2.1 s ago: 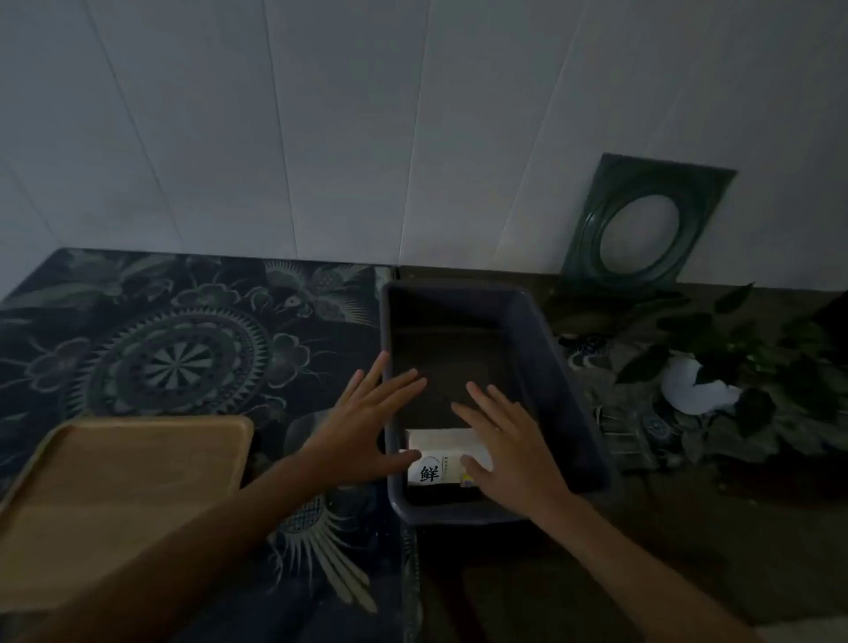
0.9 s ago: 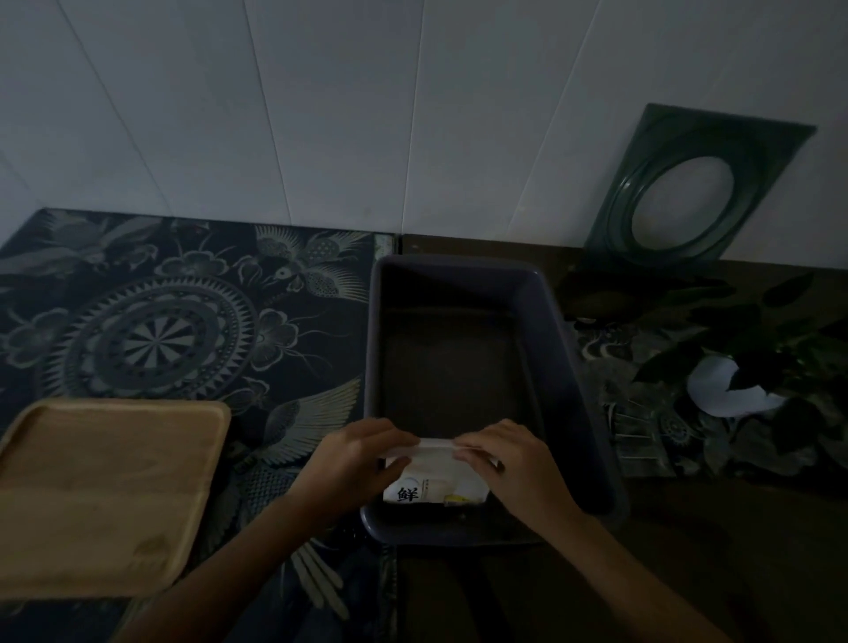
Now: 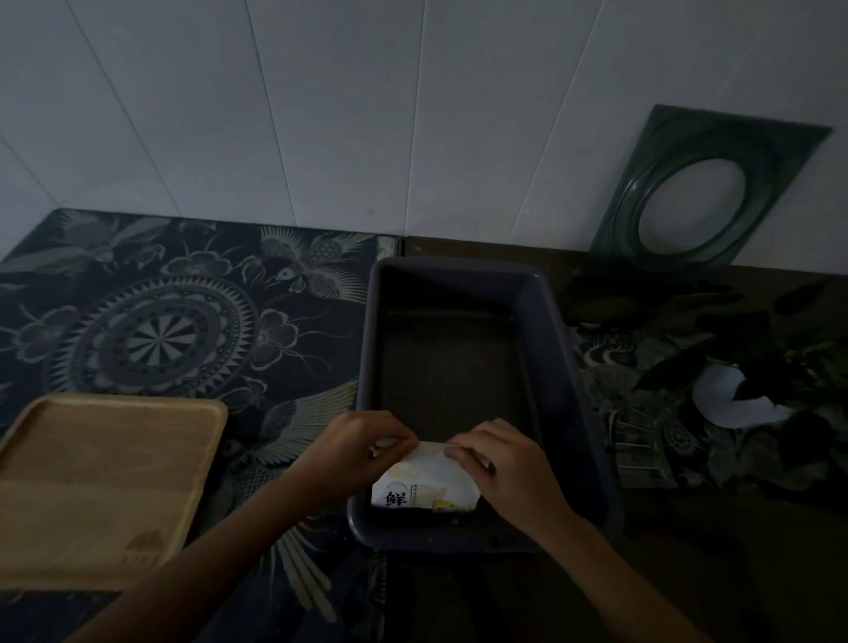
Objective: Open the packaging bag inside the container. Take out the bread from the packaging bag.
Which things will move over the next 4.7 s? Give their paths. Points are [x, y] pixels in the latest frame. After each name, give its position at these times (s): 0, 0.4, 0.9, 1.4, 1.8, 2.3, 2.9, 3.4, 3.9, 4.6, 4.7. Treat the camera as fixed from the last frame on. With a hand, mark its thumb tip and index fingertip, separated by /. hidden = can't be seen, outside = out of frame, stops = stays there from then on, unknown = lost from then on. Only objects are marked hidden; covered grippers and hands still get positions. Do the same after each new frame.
white paper bread bag: [425, 479] [420, 467] [422, 436] [417, 445] [422, 449] [424, 454] [431, 460] [429, 456] [423, 453] [429, 468] [434, 463]
slice of brown bread: hidden hidden [426, 472] [426, 472] [426, 472] hidden hidden hidden [411, 462] [440, 384] [425, 366]
left hand: [414, 442]/[417, 443] [411, 419]/[416, 418] [405, 375]/[411, 373] [396, 371]/[405, 369] [412, 382]/[418, 380] [419, 386]/[423, 386] [413, 394]/[420, 392] [413, 391]/[422, 387] [411, 396]/[419, 382] [398, 431]/[407, 348] [390, 435]/[398, 328]
right hand: [453, 450]/[453, 442] [432, 464]/[431, 453] [430, 497]/[432, 497] [434, 524]/[434, 520] [435, 497]/[431, 502] [412, 453]/[413, 448] [407, 482]/[409, 427] [402, 464]/[408, 426] [421, 471]/[403, 402] [461, 382]/[463, 293] [453, 368]/[456, 273]

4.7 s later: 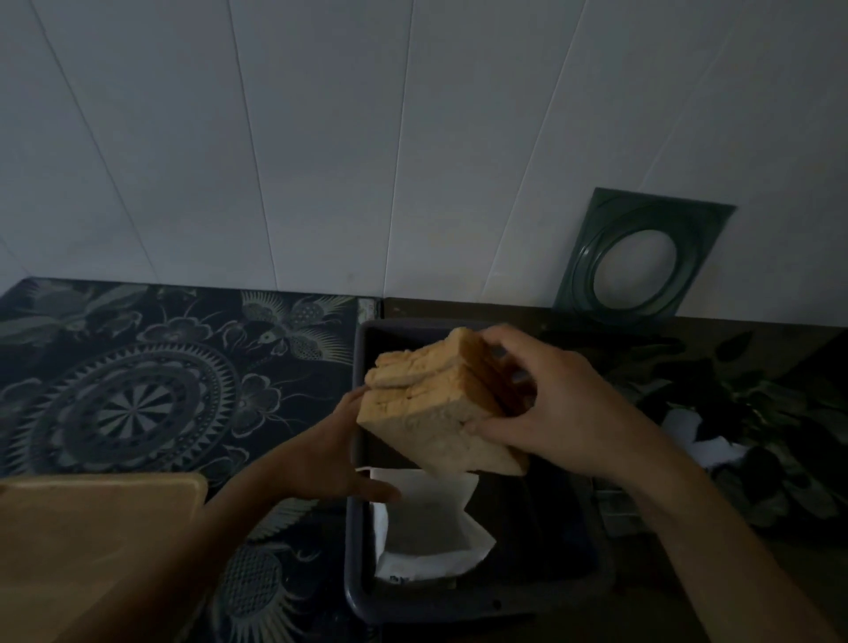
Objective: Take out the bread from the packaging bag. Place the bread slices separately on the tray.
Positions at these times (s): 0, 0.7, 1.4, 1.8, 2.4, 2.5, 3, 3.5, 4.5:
slice of brown bread: [437, 427] [365, 433] [306, 516] [197, 542] [80, 612] [73, 622] [74, 628] [70, 634] [78, 638]
left hand: [396, 495]/[400, 391] [315, 463]/[334, 413] [237, 553]/[272, 507] [116, 566]/[165, 533] [10, 602]/[59, 585] [13, 608]/[53, 595] [33, 615]/[51, 609] [15, 618]/[37, 611] [35, 642]/outside
right hand: [461, 427]/[458, 343] [393, 423]/[395, 364] [327, 495]/[330, 445] [203, 528]/[235, 481] [97, 607]/[129, 596] [86, 617]/[108, 611] [92, 615]/[100, 613] [98, 634]/[123, 622] [111, 621]/[120, 625]

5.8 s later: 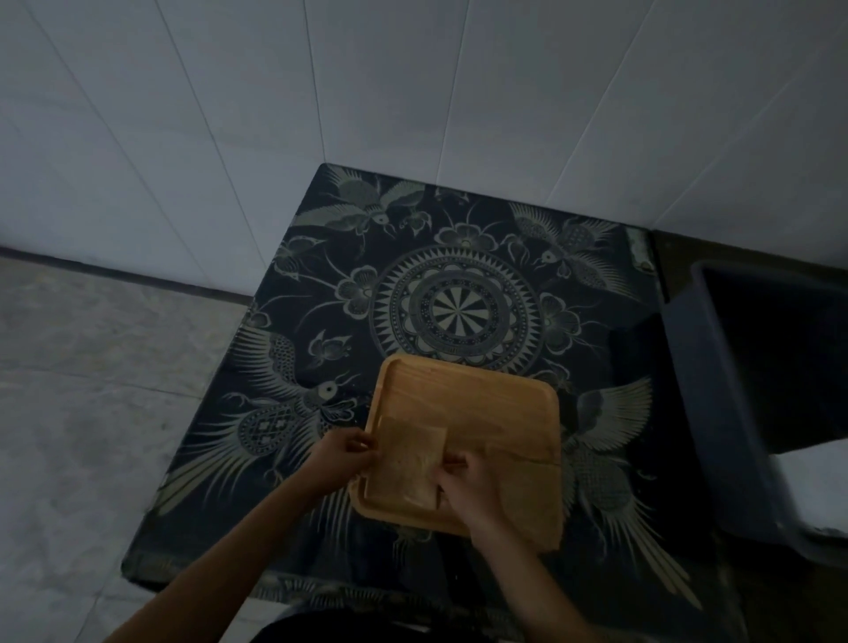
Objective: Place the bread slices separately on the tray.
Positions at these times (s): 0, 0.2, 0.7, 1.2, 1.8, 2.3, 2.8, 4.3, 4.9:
slice of brown bread: [526, 499] [526, 499] [526, 499] [526, 499] [526, 499] [523, 499] [527, 500] [420, 399] [418, 401]
left hand: [378, 457]/[377, 449] [381, 458]/[384, 464] [369, 453]/[360, 484] [424, 436]/[428, 442] [491, 472]/[478, 459] [498, 488]/[495, 465] [500, 496]/[500, 473] [394, 392]/[394, 378] [395, 378]/[398, 374]
right hand: [427, 462]/[438, 458] [425, 467]/[434, 466] [430, 471]/[422, 489] [510, 452]/[509, 447] [565, 494]/[562, 490] [556, 496]/[556, 491] [549, 503]/[546, 501] [444, 404]/[452, 398] [442, 404]/[448, 396]

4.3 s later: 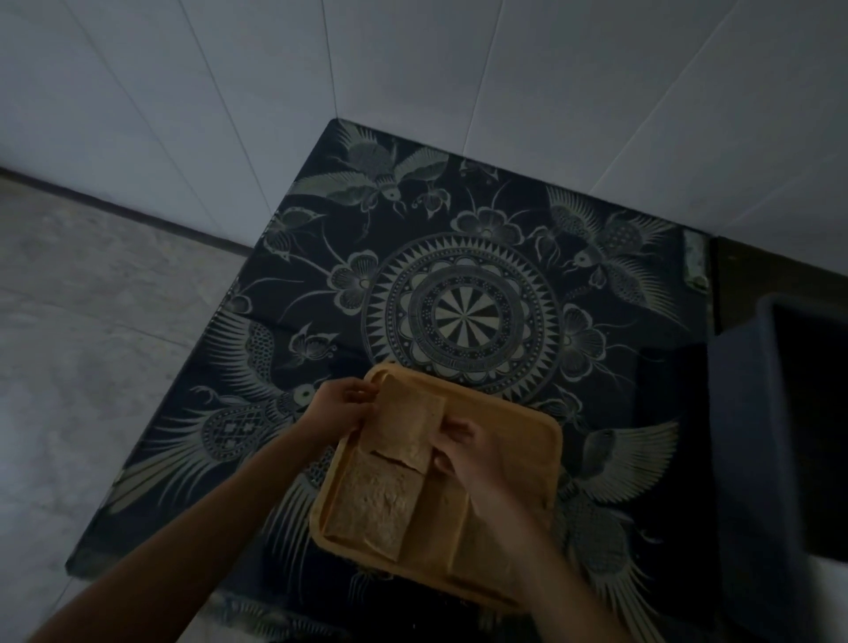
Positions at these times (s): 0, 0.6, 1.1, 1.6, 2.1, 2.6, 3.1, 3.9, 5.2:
slice of brown bread: [490, 550] [490, 550] [490, 550] [490, 550] [490, 550] [499, 545] [494, 554] [510, 525] [511, 456]
left hand: [373, 413]/[376, 395] [376, 396]/[380, 390] [367, 403]/[373, 397] [366, 409]/[374, 393] [432, 467]/[434, 449] [462, 539]/[456, 509] [458, 546]/[457, 519] [470, 527]/[471, 508] [479, 452]/[481, 435]
right hand: [427, 434]/[438, 424] [427, 430]/[436, 419] [426, 436]/[437, 417] [426, 426]/[437, 415] [526, 463]/[523, 461] [527, 546]/[527, 549] [517, 554]/[518, 539] [527, 555]/[531, 527] [537, 470]/[543, 454]

